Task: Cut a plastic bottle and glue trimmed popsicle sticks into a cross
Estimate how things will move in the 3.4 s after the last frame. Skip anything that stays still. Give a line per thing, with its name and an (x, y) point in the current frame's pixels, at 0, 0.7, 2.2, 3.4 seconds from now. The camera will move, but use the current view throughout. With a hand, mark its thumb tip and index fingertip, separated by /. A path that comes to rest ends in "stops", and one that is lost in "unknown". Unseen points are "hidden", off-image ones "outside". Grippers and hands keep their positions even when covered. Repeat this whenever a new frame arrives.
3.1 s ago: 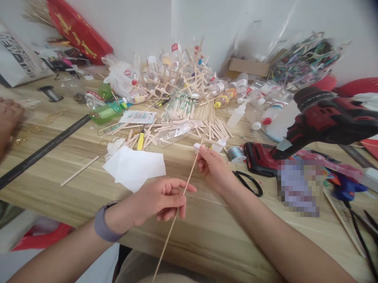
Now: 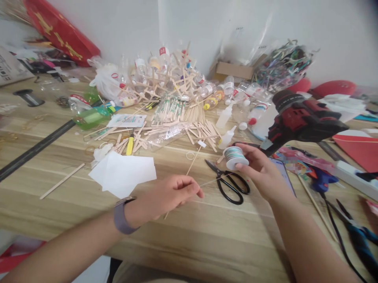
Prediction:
spool of thin wire: (235, 158) (231, 160) (227, 150) (227, 150)
left hand: (201, 183)/(201, 198) (189, 176)/(189, 190) (192, 232)/(179, 248) (178, 139)/(175, 127)
right hand: (233, 163)/(234, 147) (231, 160)/(232, 152) (222, 169)/(213, 163) (202, 206)/(203, 207)

